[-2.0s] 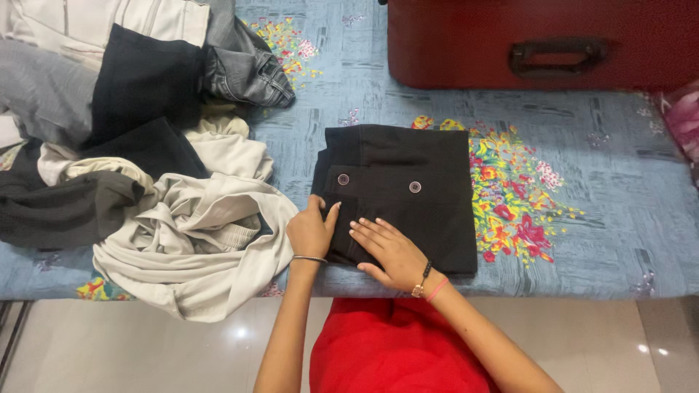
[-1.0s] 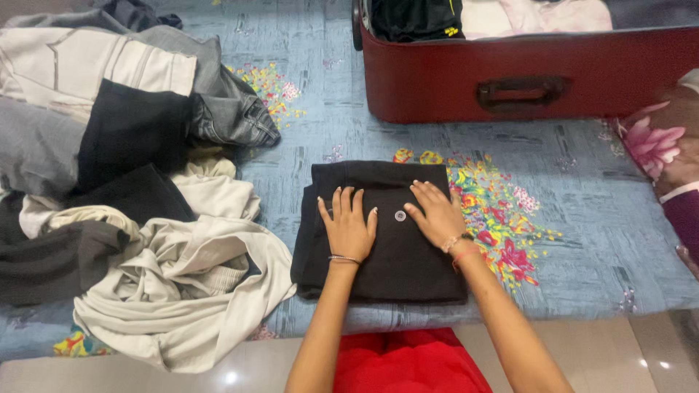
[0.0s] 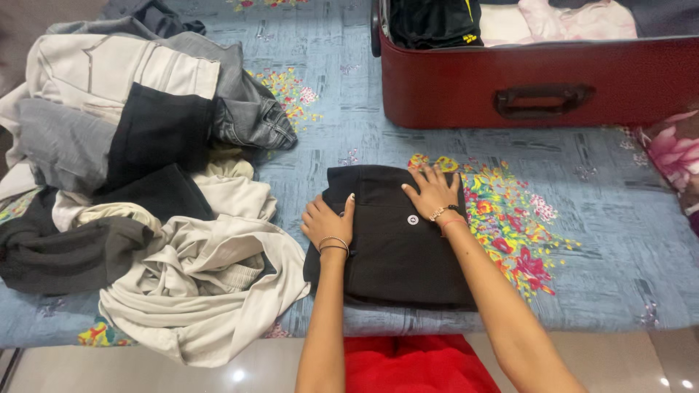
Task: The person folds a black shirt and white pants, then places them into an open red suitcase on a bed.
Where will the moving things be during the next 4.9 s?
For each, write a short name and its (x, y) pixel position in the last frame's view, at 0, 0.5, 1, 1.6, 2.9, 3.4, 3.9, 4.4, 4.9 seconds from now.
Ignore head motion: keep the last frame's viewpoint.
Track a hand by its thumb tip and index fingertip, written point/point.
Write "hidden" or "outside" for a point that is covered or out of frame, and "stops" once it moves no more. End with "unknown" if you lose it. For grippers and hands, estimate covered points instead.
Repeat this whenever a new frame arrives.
black buttoned shirt with moose logo: (395, 235) (401, 236) (425, 162) (425, 206) (414, 211) (408, 209) (405, 206) (404, 207) (398, 211)
left hand: (353, 198)/(319, 196) (354, 196)/(343, 214) (363, 149)/(362, 143) (366, 224)/(365, 207) (362, 258)/(353, 253) (360, 266)/(350, 261) (360, 261)/(345, 264) (356, 264)/(342, 265) (344, 213)/(332, 203)
right hand: (404, 186)/(411, 167) (447, 202)/(461, 191) (496, 149)/(494, 139) (494, 248)/(492, 233) (478, 272)/(472, 261) (416, 213)/(415, 209) (358, 162)/(351, 164) (352, 163)/(345, 159) (358, 204)/(358, 190)

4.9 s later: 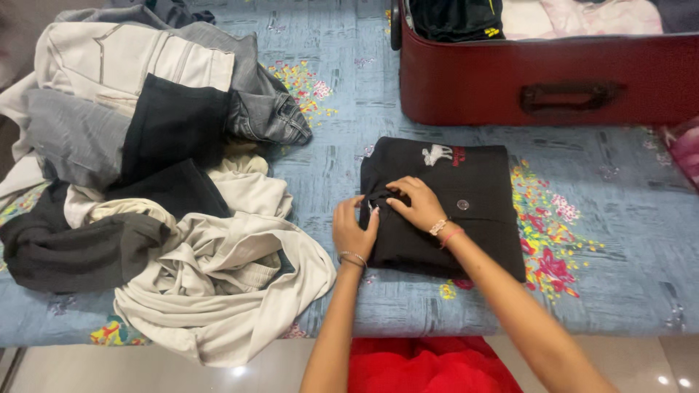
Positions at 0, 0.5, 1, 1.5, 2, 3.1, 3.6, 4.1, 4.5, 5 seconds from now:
black buttoned shirt with moose logo: (441, 209) (440, 210) (444, 209) (440, 207) (448, 203) (406, 222) (416, 239) (419, 229) (413, 207) (418, 208)
left hand: (374, 211)/(362, 201) (369, 210)/(364, 208) (360, 217)/(358, 204) (366, 223)/(353, 215) (406, 219)/(370, 209) (356, 227)/(323, 227) (349, 217)/(333, 199) (359, 166)/(348, 169) (349, 180)/(331, 176) (363, 203)/(337, 175)
right hand: (387, 201)/(387, 187) (392, 202)/(392, 198) (396, 259)/(394, 220) (495, 229)/(519, 206) (508, 240)/(507, 231) (460, 187)/(468, 185) (473, 247)/(463, 237) (466, 184)/(462, 181) (475, 184)/(472, 184) (474, 197)/(464, 203)

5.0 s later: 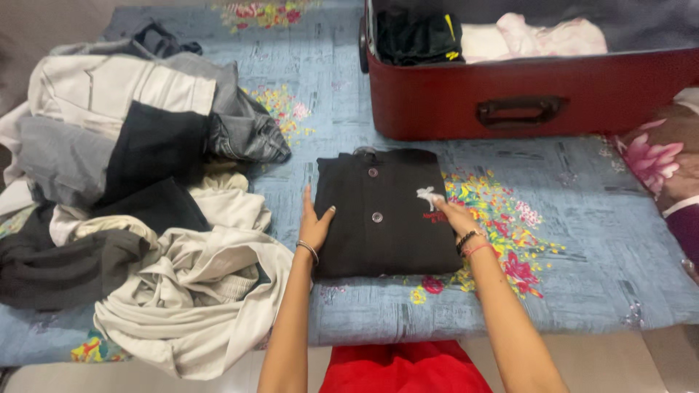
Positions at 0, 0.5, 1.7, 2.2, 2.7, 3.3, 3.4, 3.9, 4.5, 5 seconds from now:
black buttoned shirt with moose logo: (384, 214) (422, 192) (509, 60) (501, 54) (501, 51) (485, 41) stops
white cargo pants: (192, 298) (192, 298) (192, 298) (192, 298) (192, 298) (192, 298) (192, 298) (192, 298) (177, 286) (250, 253)
left hand: (333, 211)/(308, 185) (362, 183)/(355, 150) (456, 46)/(457, 28) (471, 63)/(462, 42) (461, 74)/(455, 67) (450, 71)/(453, 30) (429, 93)/(431, 52) (311, 209)/(304, 177) (266, 264)/(249, 228) (300, 267)/(292, 223)
right hand: (437, 202)/(429, 209) (471, 167)/(466, 152) (558, 28)/(542, 21) (510, 56)/(510, 45) (503, 69)/(495, 53) (454, 70)/(460, 26) (432, 89)/(433, 48) (312, 205)/(308, 174) (287, 257)/(266, 245) (418, 207)/(410, 197)

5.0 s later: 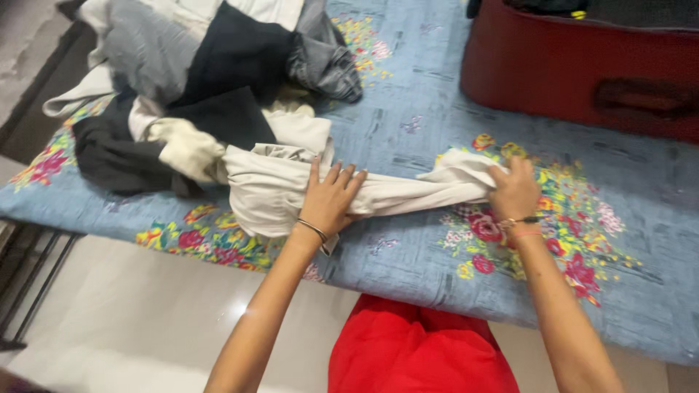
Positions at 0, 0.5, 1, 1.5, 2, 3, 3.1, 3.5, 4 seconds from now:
white cargo pants: (328, 191) (399, 186) (428, 205) (418, 201) (539, 187) (564, 210) (568, 209) (591, 214) (580, 218)
left hand: (359, 218)/(362, 171) (532, 219)/(541, 193) (442, 223)/(429, 173) (386, 214)/(368, 192) (509, 180)/(509, 155) (477, 203)/(470, 195) (479, 199)/(479, 194) (505, 240)/(508, 203) (488, 192)/(481, 177)
right hand: (496, 187)/(491, 174) (530, 239)/(554, 211) (540, 250)/(541, 222) (485, 238)/(493, 228) (607, 235)/(612, 230) (547, 263)/(553, 251) (578, 263)/(584, 254) (633, 257)/(627, 252) (633, 263)/(631, 248)

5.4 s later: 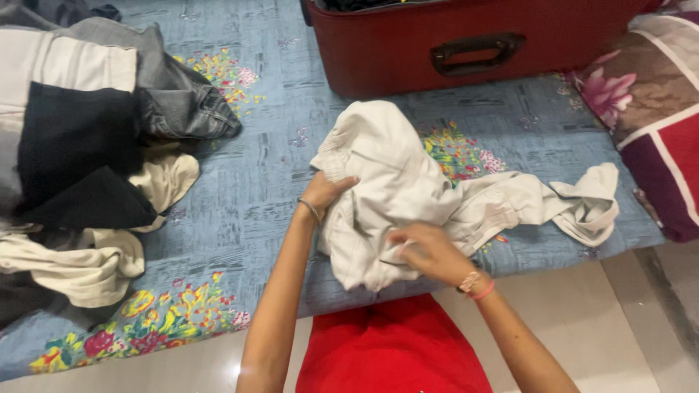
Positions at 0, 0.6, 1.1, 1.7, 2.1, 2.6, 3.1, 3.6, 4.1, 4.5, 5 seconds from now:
white cargo pants: (410, 202) (343, 220) (347, 218) (406, 202) (402, 200) (380, 174) (373, 173) (379, 179) (389, 163) (390, 161) (387, 172)
left hand: (357, 180)/(355, 168) (271, 209)/(251, 192) (276, 211)/(258, 204) (303, 164)/(297, 161) (304, 147)/(294, 143) (260, 115)/(221, 87) (287, 200)/(263, 200) (235, 223)/(210, 213) (248, 223)/(225, 213) (238, 220)/(223, 219) (242, 234)/(231, 234)
right hand: (399, 253)/(391, 236) (367, 237)/(352, 220) (391, 174)/(378, 163) (565, 121)/(574, 112) (463, 164)/(463, 156) (431, 108)/(444, 73) (398, 208)/(410, 192) (407, 199)/(413, 193) (428, 140)/(430, 138) (385, 236)/(379, 211) (417, 250)/(410, 238)

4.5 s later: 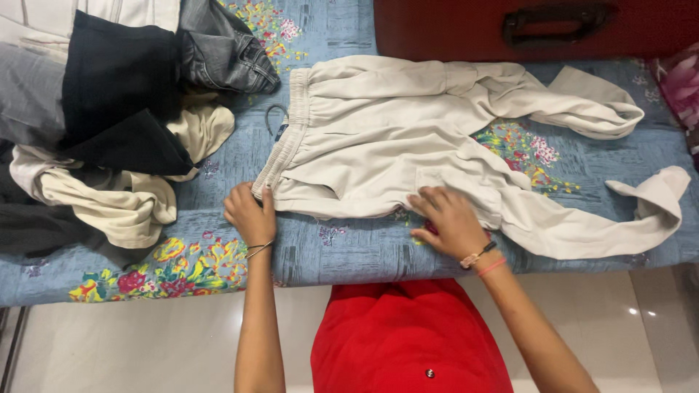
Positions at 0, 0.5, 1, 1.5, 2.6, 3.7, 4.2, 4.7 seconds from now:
white cargo pants: (431, 142) (430, 155) (424, 166) (424, 165) (410, 158) (397, 165) (419, 161) (396, 162)
left hand: (268, 189)/(253, 186) (272, 203)/(261, 202) (298, 102)/(304, 90) (289, 83)/(284, 77) (290, 169)/(271, 173) (396, 154)/(414, 131) (440, 127)/(435, 121) (507, 277)/(544, 241)
right hand: (421, 221)/(418, 196) (452, 240)/(446, 227) (472, 101)/(470, 93) (472, 81)/(472, 75) (375, 205)/(376, 188) (576, 178)/(596, 156) outside outside

